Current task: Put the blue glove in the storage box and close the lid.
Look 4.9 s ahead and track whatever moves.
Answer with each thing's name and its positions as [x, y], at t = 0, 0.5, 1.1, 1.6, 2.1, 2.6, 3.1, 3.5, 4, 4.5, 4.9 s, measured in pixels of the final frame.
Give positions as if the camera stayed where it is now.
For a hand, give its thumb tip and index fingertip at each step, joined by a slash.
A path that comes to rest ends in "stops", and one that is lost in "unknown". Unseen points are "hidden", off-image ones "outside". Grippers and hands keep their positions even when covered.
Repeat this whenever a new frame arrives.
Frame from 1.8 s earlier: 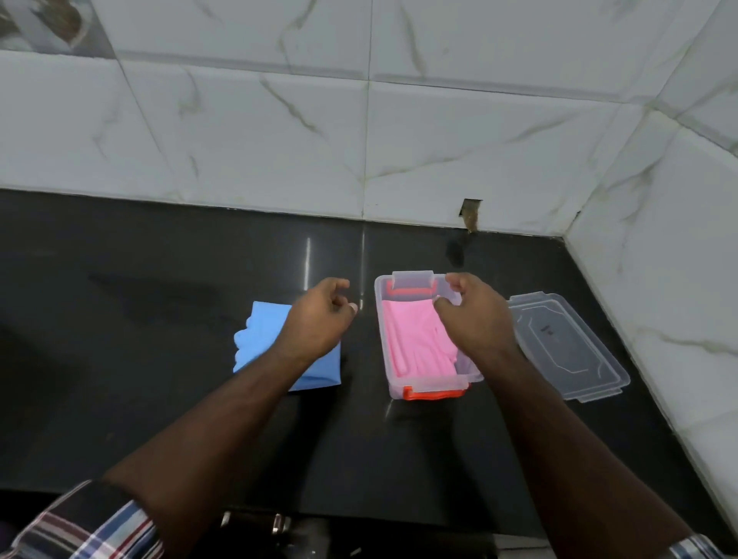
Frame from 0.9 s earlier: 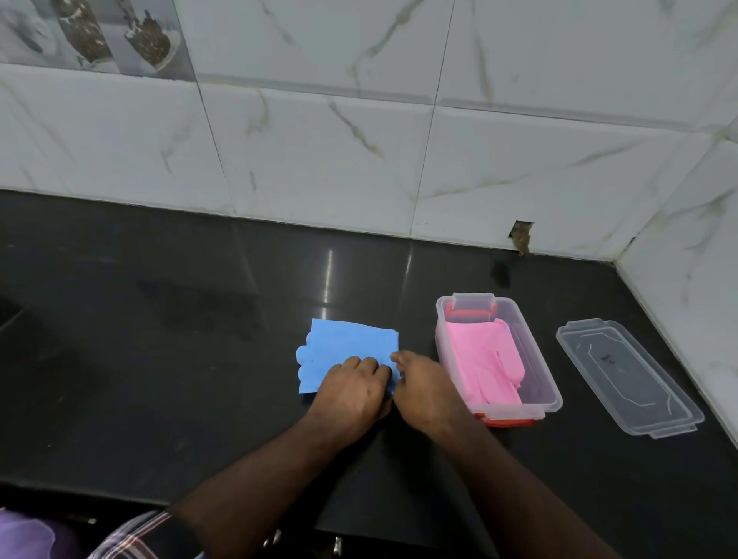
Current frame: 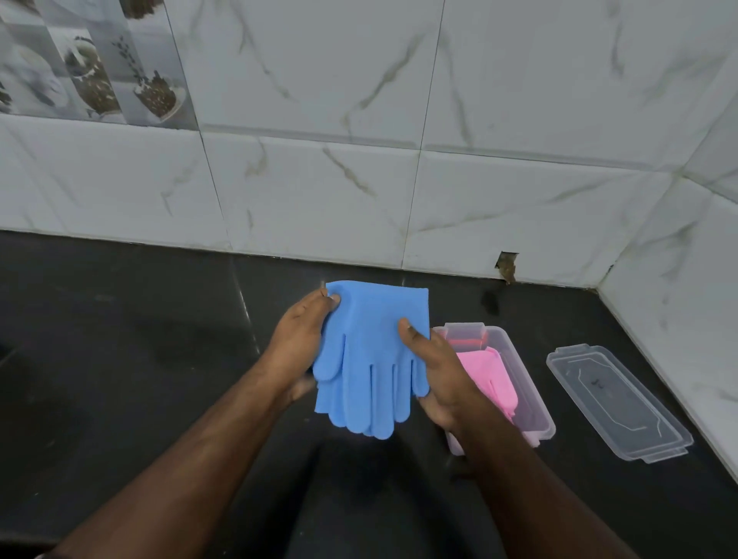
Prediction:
blue rubber glove: [371, 355] [389, 363] [474, 366] [487, 378] [484, 385] [488, 388] [487, 390] [489, 390] [488, 389] [485, 390] [473, 363]
left hand: [336, 301]/[352, 304] [358, 334]/[364, 333] [444, 358]/[443, 329] [471, 378]/[457, 339] [475, 372]/[460, 348] [464, 393]/[465, 364] [462, 386]/[457, 368] [481, 422]/[466, 377] [485, 401]/[467, 376] [458, 385]/[460, 385] [428, 358]/[444, 368]
right hand: [395, 325]/[384, 320] [412, 341]/[425, 316] [491, 362]/[497, 322] [500, 377]/[502, 344] [493, 375]/[496, 358] [509, 403]/[492, 358] [503, 400]/[488, 359] [502, 422]/[488, 373] [504, 416]/[490, 372] [508, 392]/[497, 380] [453, 382]/[449, 391]

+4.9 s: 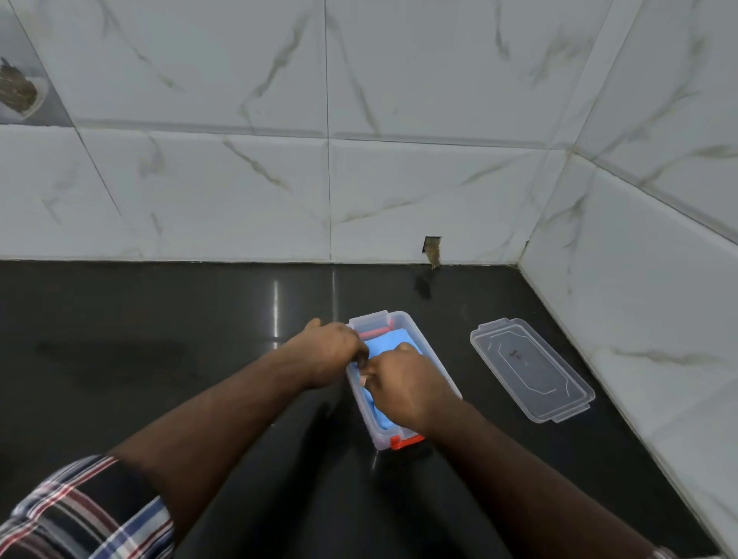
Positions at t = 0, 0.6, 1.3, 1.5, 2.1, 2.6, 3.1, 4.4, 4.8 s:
blue rubber glove: [386, 352] [329, 365] [336, 369] stops
clear plastic storage box: [400, 379] [328, 374] stops
clear plastic lid: [532, 369] [532, 369] [532, 369] [537, 365] [503, 386] [512, 370] [436, 294] [328, 360] [332, 361]
left hand: [344, 352]/[364, 360] [325, 360]/[317, 367] [461, 369]/[461, 349] [474, 382]/[470, 360] [459, 369]/[449, 344] [472, 357]/[453, 335] [374, 245]/[375, 269] [277, 336]/[293, 321] [316, 339]/[315, 315]
right hand: [367, 373]/[367, 382] [351, 376]/[336, 368] [471, 377]/[469, 375] [495, 389]/[494, 385] [504, 390]/[494, 387] [539, 374]/[552, 357] [496, 293]/[498, 285] [392, 364]/[395, 348] [362, 344]/[373, 317]

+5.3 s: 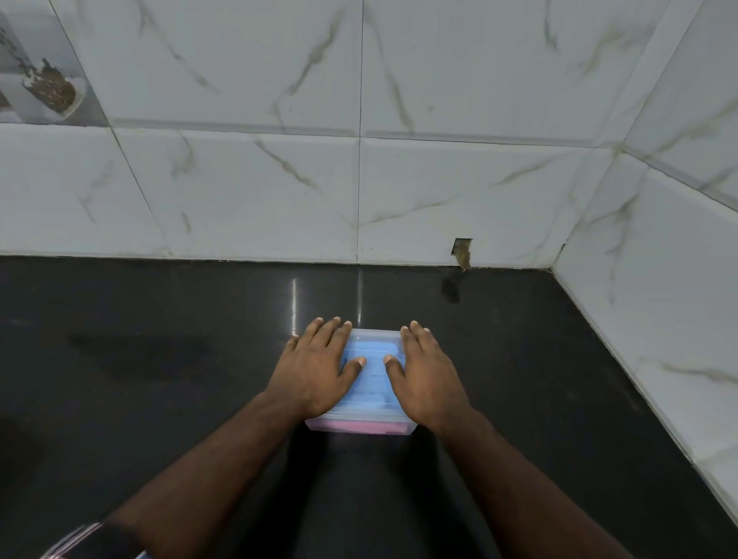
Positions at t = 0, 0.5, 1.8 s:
blue rubber glove: [369, 378] [369, 378] [370, 317]
clear plastic storage box: [362, 392] [362, 392] [371, 330]
clear plastic lid: [364, 373] [369, 371] [370, 316]
left hand: [362, 355]/[346, 320] [360, 352]/[344, 319] [351, 379]/[353, 341]
right hand: [390, 353]/[406, 324] [390, 352]/[401, 321] [380, 361]/[381, 324]

